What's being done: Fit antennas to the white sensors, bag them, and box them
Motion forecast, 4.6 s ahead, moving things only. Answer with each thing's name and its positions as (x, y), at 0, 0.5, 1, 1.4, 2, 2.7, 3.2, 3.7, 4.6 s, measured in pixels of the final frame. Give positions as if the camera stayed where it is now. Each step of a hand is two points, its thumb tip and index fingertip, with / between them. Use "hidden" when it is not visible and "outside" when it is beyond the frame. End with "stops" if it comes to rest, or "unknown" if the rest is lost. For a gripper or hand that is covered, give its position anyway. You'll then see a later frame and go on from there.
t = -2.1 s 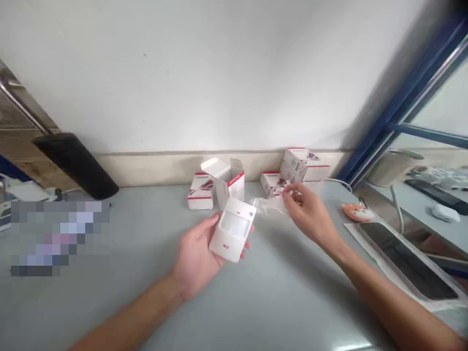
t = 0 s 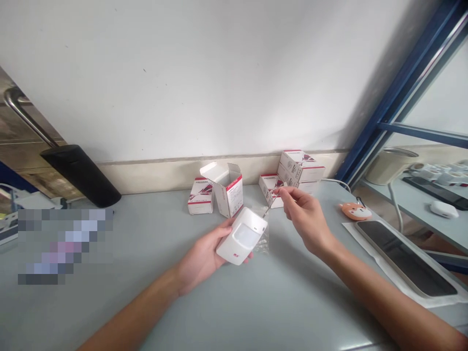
white motion sensor with telescopic antenna: (242, 236) (241, 239) (241, 241) (230, 245) (227, 249) (230, 245) (225, 254) (220, 245) (222, 250)
left hand: (233, 226)/(251, 219) (233, 224)/(252, 221) (233, 225)/(256, 239) (220, 229)/(243, 235) (219, 234)/(237, 235) (222, 230)/(238, 235) (220, 234)/(235, 240) (207, 235)/(228, 232) (209, 238)/(236, 235)
right hand: (281, 189)/(274, 196) (298, 177)/(292, 186) (335, 156)/(334, 169) (342, 143)/(342, 154) (328, 157)/(327, 165) (330, 157)/(325, 165) (331, 163)/(335, 172) (291, 193)/(285, 191) (289, 204)/(287, 177)

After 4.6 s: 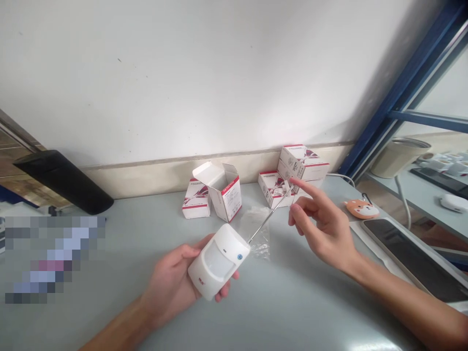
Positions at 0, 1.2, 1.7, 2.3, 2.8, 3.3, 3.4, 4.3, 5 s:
white motion sensor with telescopic antenna: (219, 261) (227, 265) (227, 267) (216, 252) (230, 267) (236, 270) (235, 268) (238, 256) (245, 251)
clear plastic bag: (257, 231) (257, 231) (257, 231) (257, 231) (257, 231) (258, 218) (261, 220) (246, 232) (246, 245)
left hand: (204, 249)/(234, 244) (216, 252)/(239, 253) (215, 255)/(239, 253) (204, 244)/(226, 237) (215, 260)/(240, 249) (226, 261)/(243, 242) (227, 260)/(237, 236) (220, 259)/(233, 250) (234, 267)/(234, 241)
right hand: (291, 210)/(289, 179) (268, 248)/(246, 226) (274, 248)/(250, 231) (272, 230)/(258, 221) (263, 238)/(262, 229) (266, 240)/(268, 243) (265, 246)/(265, 248) (251, 269)/(251, 264) (250, 283)/(252, 261)

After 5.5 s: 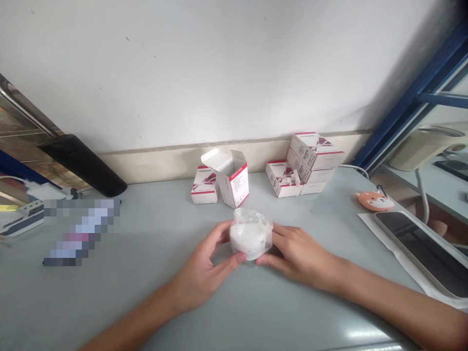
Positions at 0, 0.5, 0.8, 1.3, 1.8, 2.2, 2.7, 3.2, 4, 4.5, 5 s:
white motion sensor with telescopic antenna: (250, 238) (250, 242) (252, 240) (253, 241) (252, 240) (254, 241) (254, 243) (241, 228) (238, 214) (251, 216) (249, 221)
clear plastic bag: (252, 233) (249, 239) (250, 237) (250, 239) (249, 236) (249, 238) (251, 240) (250, 234) (247, 213) (253, 210) (253, 215)
left hand: (245, 256)/(243, 227) (249, 260)/(244, 238) (236, 252)/(239, 228) (239, 255)/(240, 232) (242, 256)/(240, 235) (248, 260)/(244, 242) (253, 262)/(249, 239) (243, 236)/(239, 227) (228, 213)/(233, 193) (240, 214)/(238, 198) (239, 214)/(240, 206)
right hand: (256, 264)/(257, 248) (271, 244)/(262, 226) (280, 232)/(279, 231) (278, 232)/(276, 231) (267, 254)/(260, 227) (260, 270)/(250, 245) (252, 268)/(252, 251) (261, 248)/(263, 245) (267, 225)/(265, 232) (283, 207)/(283, 223) (291, 196)/(281, 181)

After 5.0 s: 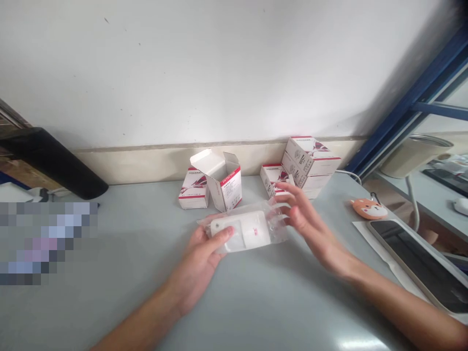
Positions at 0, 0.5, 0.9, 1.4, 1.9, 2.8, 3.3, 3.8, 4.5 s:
white motion sensor with telescopic antenna: (241, 231) (248, 234) (254, 240) (239, 226) (243, 231) (244, 225) (232, 250) (254, 250) (279, 198)
clear plastic bag: (245, 228) (249, 231) (258, 239) (242, 225) (244, 230) (245, 225) (234, 248) (254, 250) (279, 197)
red and white cardboard box: (224, 185) (224, 185) (224, 185) (224, 185) (224, 185) (224, 185) (224, 185) (228, 183) (252, 190)
left hand: (230, 224)/(232, 214) (238, 230)/(222, 209) (249, 257)/(247, 226) (242, 229)/(231, 216) (226, 218)/(231, 214) (215, 220)/(241, 229) (213, 216)/(203, 270) (219, 176)/(221, 237) (252, 228)/(249, 206)
right hand: (286, 206)/(277, 188) (277, 217)/(269, 217) (282, 223)/(274, 229) (280, 220)/(270, 221) (275, 219)/(277, 229) (283, 220)/(279, 229) (269, 264)/(273, 261) (267, 287)/(267, 237) (279, 234)/(306, 203)

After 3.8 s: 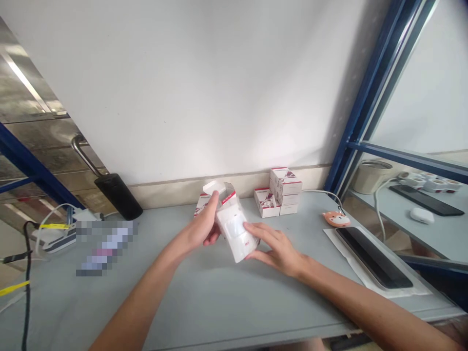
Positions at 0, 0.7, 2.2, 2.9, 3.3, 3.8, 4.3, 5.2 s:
white motion sensor with telescopic antenna: (238, 235) (252, 207) (249, 221) (244, 218) (243, 216) (244, 217) hidden hidden
clear plastic bag: (238, 235) (252, 206) (249, 220) (244, 217) (243, 216) (244, 217) hidden hidden
red and white cardboard box: (227, 202) (246, 207) (253, 232) (246, 219) stops
small white mounting bracket: (269, 201) hidden hidden hidden hidden (269, 202) (258, 216) (265, 207)
left hand: (220, 196)/(222, 229) (243, 231)/(240, 215) (248, 236)/(246, 213) (240, 230)/(237, 222) (240, 229)/(235, 226) (241, 229)/(234, 231) (247, 232)/(238, 232) (245, 231)/(238, 230)
right hand: (248, 259)/(243, 225) (255, 229)/(261, 207) (264, 224)/(265, 209) (272, 212)/(268, 205) (272, 209)/(270, 202) (276, 207)/(275, 206) (264, 222)/(258, 219) (276, 212)/(270, 206)

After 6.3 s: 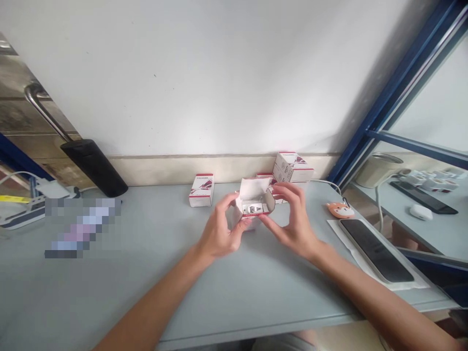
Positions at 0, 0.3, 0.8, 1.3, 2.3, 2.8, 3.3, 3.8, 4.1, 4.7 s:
red and white cardboard box: (254, 208) (256, 219) (257, 221) (254, 220) (215, 190) stops
red and white cardboard box: (268, 181) (268, 181) (268, 181) (268, 181) (268, 181) (268, 181) (261, 189) (249, 191) (234, 197) (242, 202)
left hand: (247, 220)/(238, 194) (252, 221)/(262, 202) (252, 222)/(249, 198) (249, 219)/(254, 207) (209, 205)/(208, 182) (211, 203)/(210, 188) (209, 202)/(210, 190) (233, 196)/(221, 176) (240, 205)/(222, 178) (241, 213)/(236, 184)
right hand: (264, 216)/(272, 187) (269, 213)/(260, 205) (274, 209)/(275, 206) (269, 214)/(268, 214) (221, 203)/(213, 196) (251, 197)/(243, 187) (260, 200)/(256, 186) (265, 187)/(251, 188) (252, 198)/(246, 188) (254, 201)/(251, 194)

